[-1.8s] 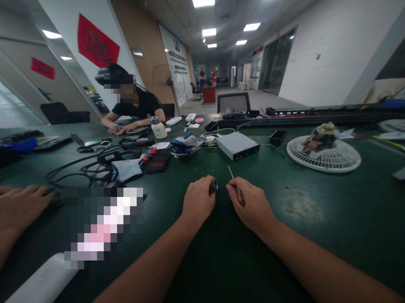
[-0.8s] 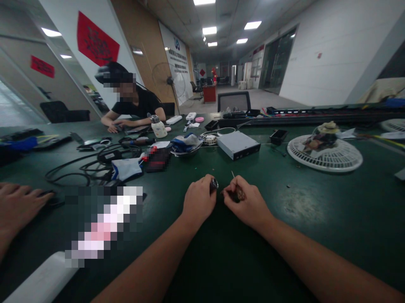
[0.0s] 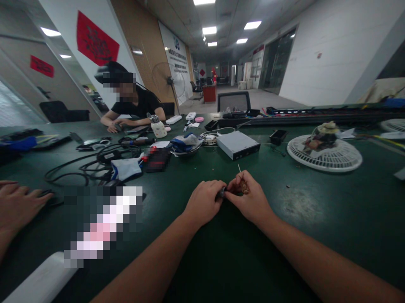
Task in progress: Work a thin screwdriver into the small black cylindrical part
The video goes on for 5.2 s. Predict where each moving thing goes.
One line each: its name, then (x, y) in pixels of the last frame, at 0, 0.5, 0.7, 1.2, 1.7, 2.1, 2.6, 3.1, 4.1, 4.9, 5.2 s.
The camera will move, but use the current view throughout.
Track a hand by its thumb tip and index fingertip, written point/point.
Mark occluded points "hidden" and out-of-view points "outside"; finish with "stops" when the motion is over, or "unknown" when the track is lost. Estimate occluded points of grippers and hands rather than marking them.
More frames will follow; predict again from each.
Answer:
thin screwdriver with amber handle: (242, 180) (241, 179) (235, 175) (235, 187) (235, 189) (236, 187) (237, 188) (238, 183) (239, 178) stops
small black cylindrical part: (221, 193) (220, 192) (215, 185) (214, 186) (214, 188) (215, 188) (215, 188) (212, 183) (218, 194) stops
left hand: (221, 195)/(226, 192) (220, 192)/(224, 190) (217, 186)/(218, 186) (215, 188)/(217, 186) (215, 188)/(217, 187) (213, 189)/(218, 187) (213, 189)/(218, 188) (213, 184)/(213, 183) (221, 195)/(220, 191) (220, 195)/(224, 191) (219, 195)/(223, 192)
right hand: (224, 193)/(236, 186) (226, 186)/(232, 183) (242, 173)/(231, 177) (242, 172)/(228, 188) (242, 172)/(230, 190) (241, 172)/(231, 188) (241, 173)/(231, 190) (228, 186)/(227, 190) (224, 193)/(231, 187) (226, 193)/(229, 190) (227, 193)/(229, 190)

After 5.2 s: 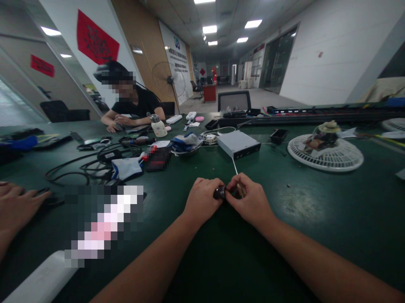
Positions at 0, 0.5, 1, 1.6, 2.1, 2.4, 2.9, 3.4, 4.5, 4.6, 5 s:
thin screwdriver with amber handle: (239, 179) (238, 178) (240, 177) (236, 179) (233, 174) (240, 184) (238, 189) stops
left hand: (220, 194)/(223, 191) (218, 194)/(221, 192) (222, 192)/(221, 191) (220, 194)/(224, 193) (219, 190)/(216, 188) (219, 186)/(215, 185) (221, 187)/(216, 191) (222, 188)/(215, 194) stops
right hand: (228, 192)/(229, 189) (227, 193)/(230, 189) (228, 190)/(232, 186) (223, 194)/(231, 189) (238, 176)/(228, 175) (255, 171)/(236, 183) (244, 177)/(229, 190) stops

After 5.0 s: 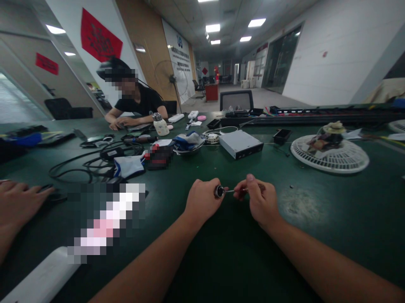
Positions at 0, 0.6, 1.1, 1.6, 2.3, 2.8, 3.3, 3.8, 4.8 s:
left hand: (224, 189)/(218, 194) (224, 189)/(218, 195) (223, 190)/(218, 195) (225, 189)/(218, 194) (225, 190)/(219, 195) (225, 190)/(219, 196) (223, 191)/(219, 196) (223, 194)/(221, 191) (216, 187)/(227, 184)
right hand: (245, 175)/(233, 189) (244, 177)/(232, 188) (245, 176)/(232, 189) (244, 177)/(233, 189) (246, 176)/(235, 190) (246, 176)/(234, 191) (247, 174)/(235, 188) (249, 174)/(240, 190) (229, 199)/(231, 192)

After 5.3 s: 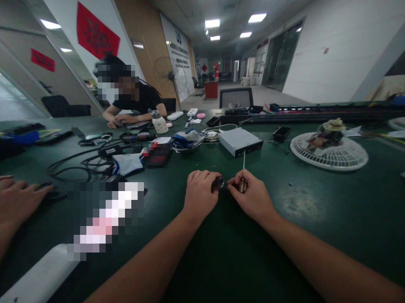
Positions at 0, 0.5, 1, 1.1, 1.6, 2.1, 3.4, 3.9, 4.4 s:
thin screwdriver with amber handle: (243, 176) (246, 173) (248, 172) (248, 172) (247, 173) (244, 175) (244, 186) (243, 185) (242, 189)
left hand: (214, 185)/(221, 178) (220, 186)/(225, 179) (223, 187)/(228, 180) (223, 188)/(229, 180) (222, 189)/(230, 182) (218, 187)/(223, 182) (218, 185)/(214, 184) (217, 186)/(214, 185) (215, 187)/(215, 185)
right hand: (231, 187)/(237, 186) (229, 186)/(241, 186) (231, 185)/(244, 185) (231, 185)/(244, 185) (230, 185)/(242, 184) (227, 186)/(235, 177) (238, 181)/(230, 191) (237, 182)/(230, 192) (234, 185)/(228, 194)

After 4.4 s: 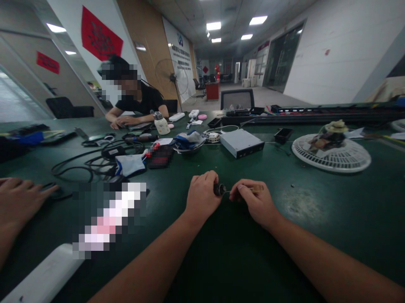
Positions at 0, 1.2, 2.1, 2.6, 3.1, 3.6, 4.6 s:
thin screwdriver with amber handle: (244, 190) (243, 182) (243, 185) (249, 182) (250, 180) (248, 181) (243, 190)
left hand: (217, 188)/(217, 186) (218, 187)/(222, 183) (220, 187)/(222, 182) (222, 190)/(224, 186) (224, 191)/(228, 186) (222, 189)/(225, 184) (218, 188)/(217, 186)
right hand: (237, 186)/(231, 195) (242, 191)/(237, 187) (231, 189)/(235, 189) (233, 186)/(243, 184) (233, 186)/(245, 182) (234, 179)/(239, 183) (240, 180)/(230, 193)

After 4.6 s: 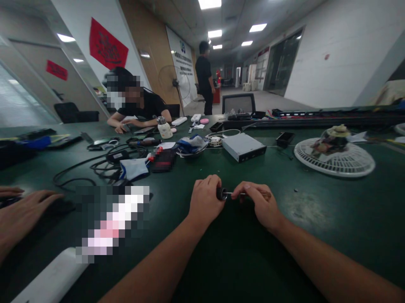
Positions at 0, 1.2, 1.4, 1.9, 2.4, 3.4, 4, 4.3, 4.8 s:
thin screwdriver with amber handle: (246, 194) (247, 194) (246, 195) (246, 193) (246, 196) (248, 196) (237, 196) (238, 193) (249, 187)
small round disc: hidden hidden hidden hidden hidden (235, 205) (232, 200) (231, 198) (229, 194)
right hand: (243, 185)/(232, 198) (243, 184)/(234, 199) (243, 184)/(235, 200) (244, 183)/(236, 198) (242, 184)/(237, 201) (249, 179)/(242, 198) (231, 204)/(230, 202) (232, 204)/(232, 200) (234, 194)/(245, 193)

